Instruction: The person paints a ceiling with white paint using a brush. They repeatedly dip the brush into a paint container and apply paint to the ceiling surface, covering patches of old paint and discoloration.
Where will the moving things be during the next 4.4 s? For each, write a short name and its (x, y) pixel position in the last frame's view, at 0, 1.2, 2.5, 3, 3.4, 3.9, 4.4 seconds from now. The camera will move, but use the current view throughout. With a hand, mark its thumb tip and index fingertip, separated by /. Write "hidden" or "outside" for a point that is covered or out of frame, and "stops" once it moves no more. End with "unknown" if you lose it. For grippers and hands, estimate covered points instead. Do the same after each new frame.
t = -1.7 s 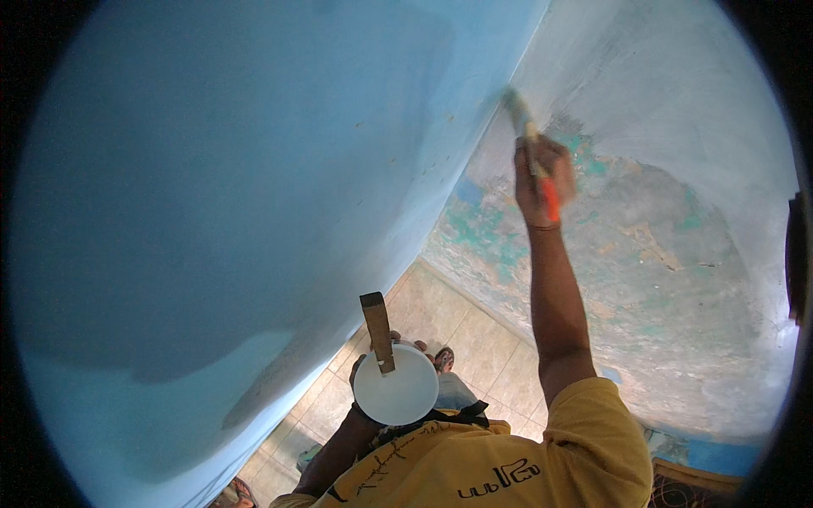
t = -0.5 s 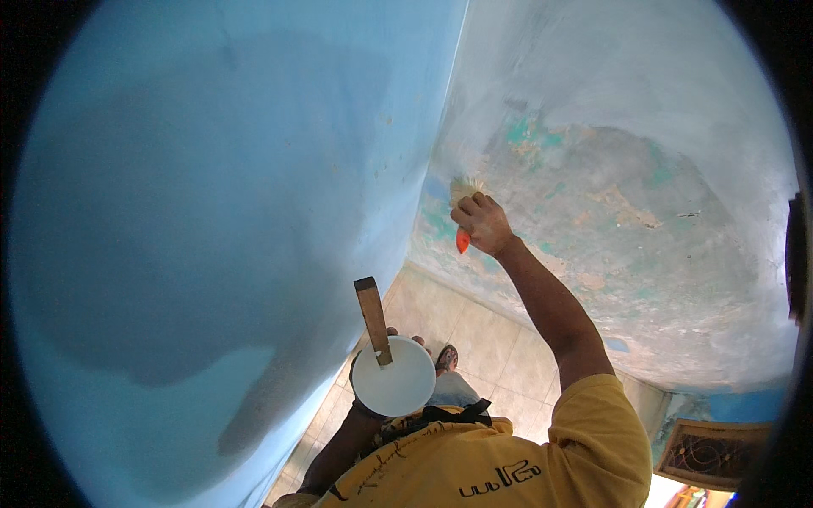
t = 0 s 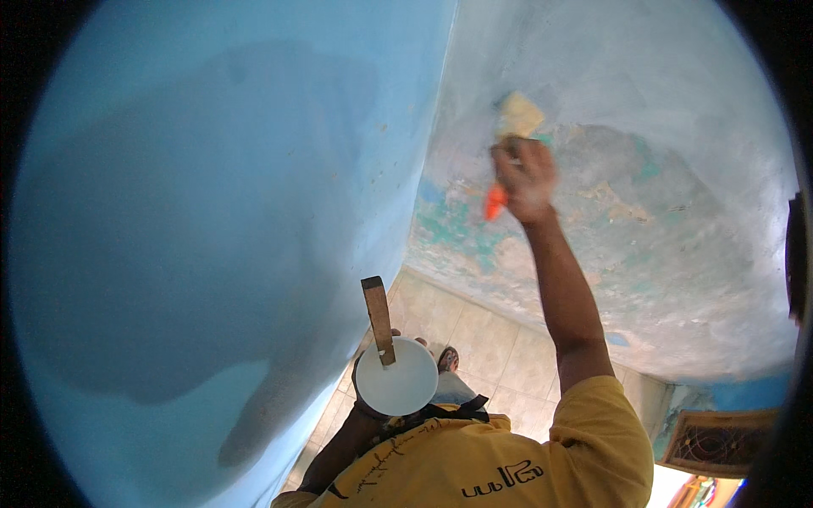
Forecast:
paintbrush with red-tipped wooden handle: (511, 147) outside (760, 171) outside hidden hidden (554, 95)
white Avitex paint tub with wooden stir stick: (395, 377) (398, 371) (378, 354) (388, 354) (374, 350) (375, 351) (379, 360)
right hand: (500, 166)/(499, 157) (567, 1)/outside (752, 160)/(758, 161) outside unknown

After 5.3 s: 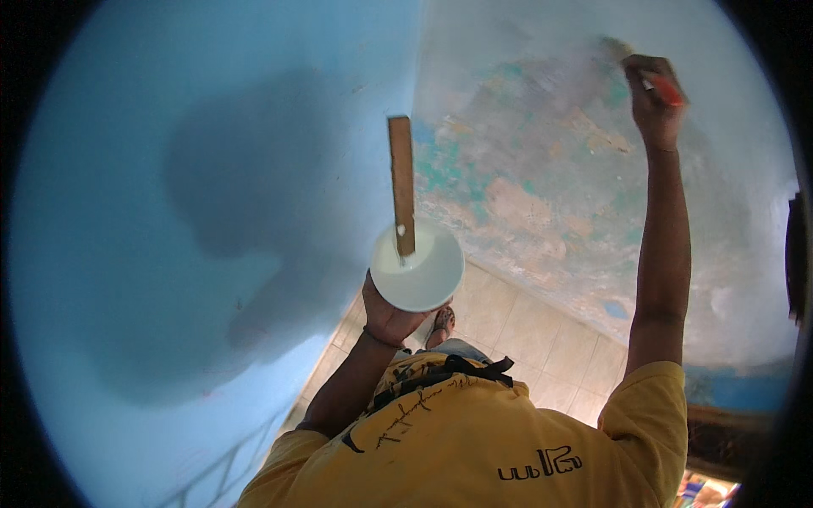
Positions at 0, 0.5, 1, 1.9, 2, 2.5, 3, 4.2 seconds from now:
paintbrush with red-tipped wooden handle: (642, 72) (598, 299) (607, 320) (622, 320) (622, 315) (606, 304) (675, 251) (537, 187)
white Avitex paint tub with wooden stir stick: (415, 265) (462, 182) (485, 165) (466, 153) (459, 155) (461, 154) (503, 185) (491, 219)
left hand: (372, 257)/(415, 239) (423, 187)/(472, 172) (427, 176)/(466, 150) (431, 184)/(421, 155) (426, 189)/(412, 157) (419, 184)/(408, 148) (440, 179)/(476, 157) (440, 203)/(472, 193)
right hand: (623, 70)/(625, 65) (610, 295)/(608, 292) (617, 321)/(617, 317) (632, 319)/(631, 316) (631, 314)/(632, 311) (619, 305)/(618, 301) (686, 277)/(700, 260) (520, 210)/(522, 185)

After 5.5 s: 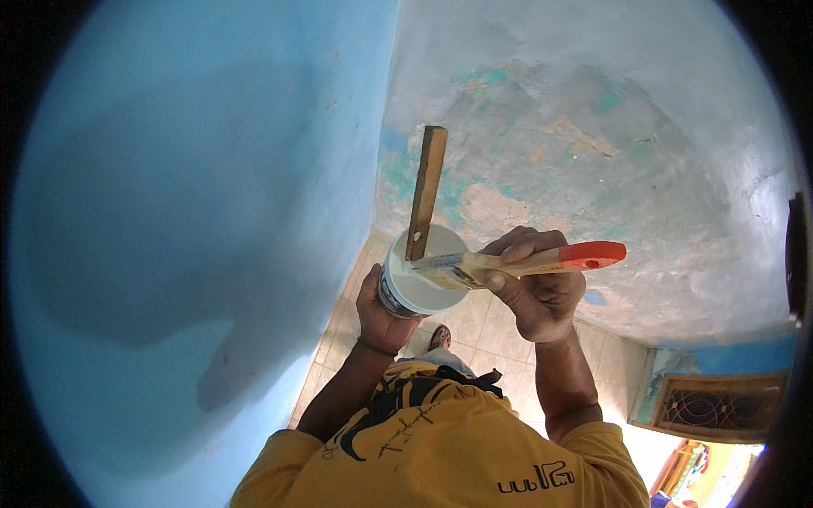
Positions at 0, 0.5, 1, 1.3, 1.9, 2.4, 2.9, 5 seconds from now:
paintbrush with red-tipped wooden handle: (508, 265) (495, 268) (484, 274) (497, 262) (536, 198) (513, 187) (466, 174) (423, 135)
white Avitex paint tub with wooden stir stick: (424, 272) (418, 278) (404, 283) (408, 276) (391, 277) (355, 302) (340, 309) (346, 306)
left hand: (373, 267)/(412, 250) (373, 271)/(408, 256) (359, 271)/(395, 254) (364, 266)/(401, 247) (376, 257)/(408, 241) (341, 279)/(369, 262) (338, 285)/(364, 271) (334, 284)/(360, 266)
right hand: (482, 281)/(501, 259) (473, 283)/(493, 261) (470, 283)/(488, 264) (501, 262)/(512, 249) (531, 206)/(541, 202) (492, 180)/(499, 181) (454, 172)/(456, 172) (428, 136)/(428, 127)

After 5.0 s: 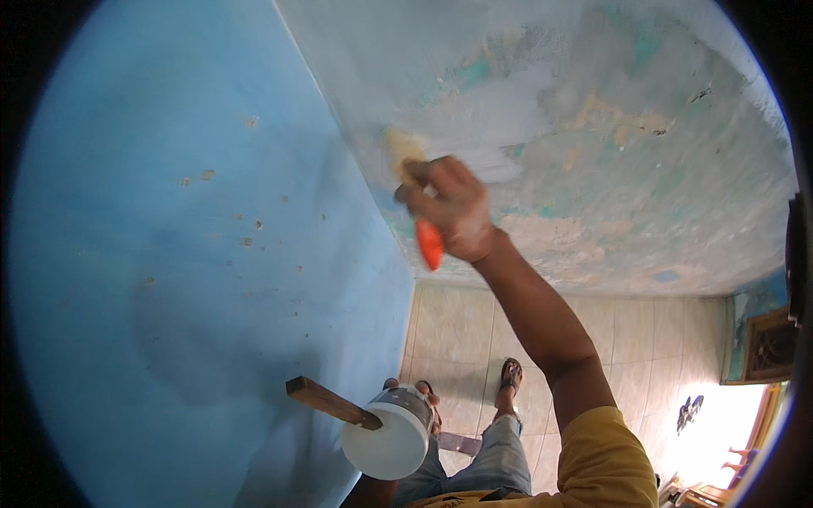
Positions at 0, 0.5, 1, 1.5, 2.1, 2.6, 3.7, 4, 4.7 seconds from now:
paintbrush with red-tipped wooden handle: (415, 190) (391, 183) (440, 117) (519, 92) (648, 129) (521, 89) (609, 107) (597, 79) (559, 2)
left hand: (368, 412)/(393, 380) (365, 407)/(392, 379) (364, 408)/(392, 381) (360, 410)/(391, 379) (360, 413)/(390, 378) (366, 406)/(398, 380) (361, 415)/(401, 385) (367, 411)/(406, 387) (377, 386)/(413, 383)
right hand: (423, 189)/(417, 178) (397, 199)/(386, 190) (423, 144)/(420, 126) (475, 103)/(477, 92) (607, 107)/(618, 103) (490, 95)/(491, 88) (584, 105)/(592, 102) (577, 92)/(585, 78) (546, 36)/(546, 20)

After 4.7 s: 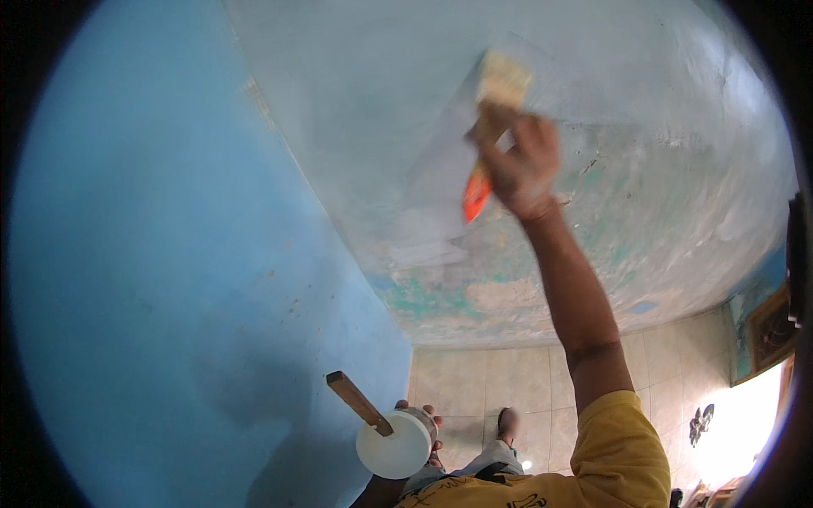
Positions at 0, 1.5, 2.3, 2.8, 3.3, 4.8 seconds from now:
paintbrush with red-tipped wooden handle: (493, 128) (664, 55) (711, 149) (377, 139) (737, 136) (361, 177)
left hand: (389, 411)/(419, 403) (382, 424)/(402, 401) (377, 422)/(401, 402) (391, 432)/(400, 406) (399, 432)/(411, 407) (380, 425)/(406, 404)
right hand: (487, 152)/(484, 144) (631, 47)/(635, 39) (700, 134)/(705, 133) (381, 144)/(377, 139) (725, 116)/(731, 114) (365, 179)/(358, 178)

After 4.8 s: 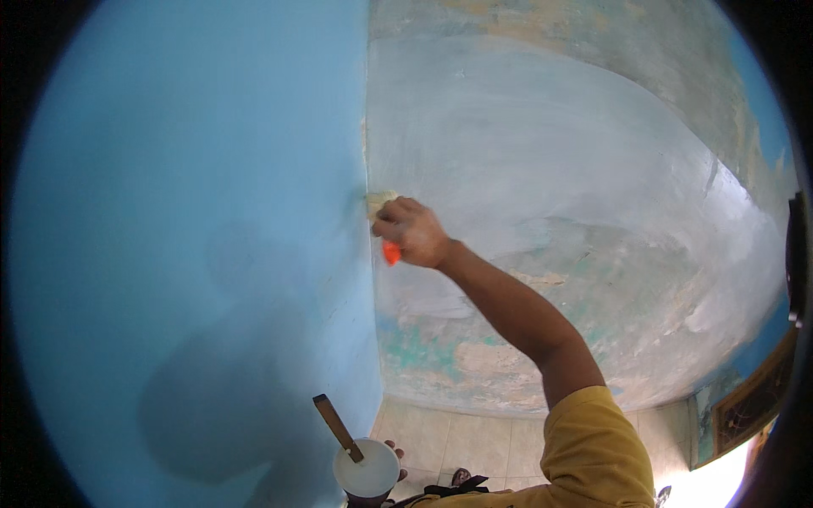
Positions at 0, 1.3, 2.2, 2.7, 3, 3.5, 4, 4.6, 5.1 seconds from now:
paintbrush with red-tipped wooden handle: (385, 222) (409, 294) (586, 385) (591, 354) (530, 389) (479, 410) (478, 415) (507, 405) (508, 400)
white Avitex paint tub with wooden stir stick: (367, 469) (375, 473) (421, 470) (445, 444) (452, 428) (441, 430) (447, 431) stops
left hand: (342, 457)/(370, 441) (353, 464)/(374, 443) (406, 457)/(437, 432) (394, 440)/(425, 418) (397, 428)/(432, 405) (387, 427)/(423, 408) (392, 427)/(426, 407) (393, 430)/(429, 410) (395, 430)/(430, 412)
right hand: (386, 226)/(383, 223) (405, 306)/(400, 300) (600, 383)/(597, 380) (606, 351)/(611, 336) (523, 403)/(532, 377) (465, 433)/(467, 419) (467, 436)/(467, 421) (501, 420)/(510, 392) (511, 396)/(519, 374)

